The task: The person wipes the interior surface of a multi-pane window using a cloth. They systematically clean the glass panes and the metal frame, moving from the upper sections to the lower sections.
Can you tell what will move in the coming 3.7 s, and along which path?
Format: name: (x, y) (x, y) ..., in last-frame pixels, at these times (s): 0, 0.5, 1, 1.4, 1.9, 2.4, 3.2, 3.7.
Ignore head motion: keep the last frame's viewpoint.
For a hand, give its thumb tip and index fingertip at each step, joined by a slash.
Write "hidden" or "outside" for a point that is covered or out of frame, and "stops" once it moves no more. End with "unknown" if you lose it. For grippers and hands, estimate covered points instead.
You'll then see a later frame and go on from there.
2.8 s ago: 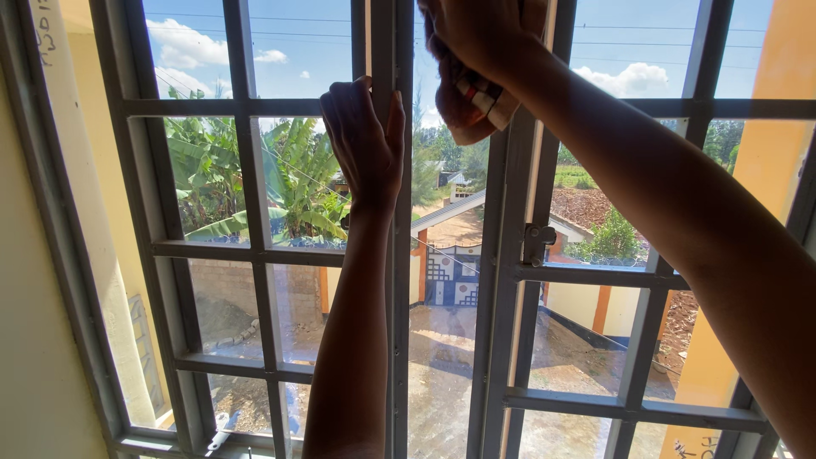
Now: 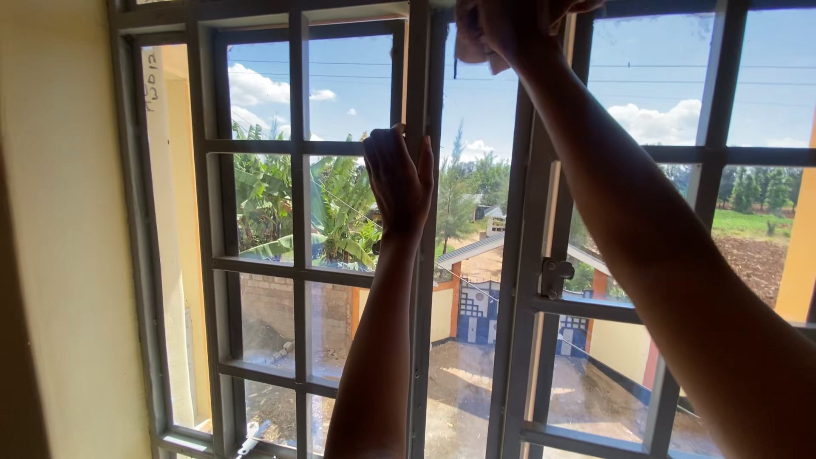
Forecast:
brown patterned cloth: hidden (468, 44) (487, 33) (501, 25) (476, 29) (518, 42) (488, 99) (485, 146)

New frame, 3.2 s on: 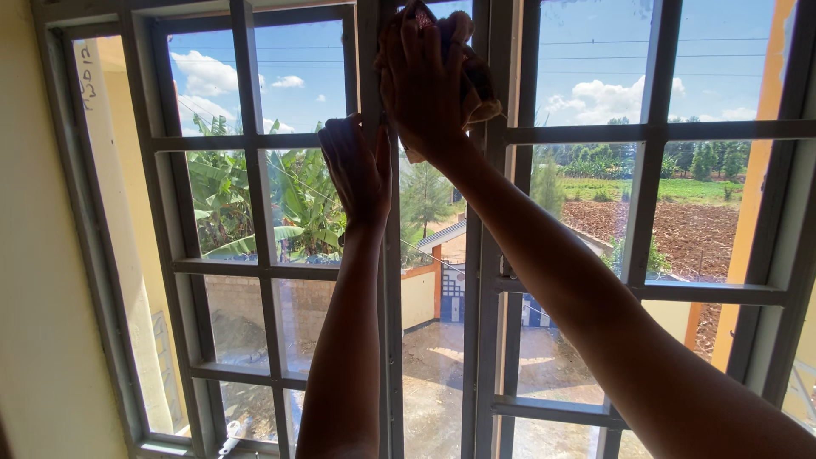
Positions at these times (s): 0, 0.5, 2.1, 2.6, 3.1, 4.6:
brown patterned cloth: (449, 79) (448, 128) (462, 126) (432, 105) (438, 227) hidden
left hand: (385, 124)/(362, 122) (386, 121)/(364, 125) (371, 122)/(354, 114) (355, 125)/(357, 118) (347, 134)/(357, 119) (388, 151)/(358, 119)
right hand: (386, 71)/(393, 26) (389, 127)/(389, 81) (403, 94)/(406, 99) (379, 73)/(384, 77) (389, 193)/(385, 177) (389, 177)/(386, 163)

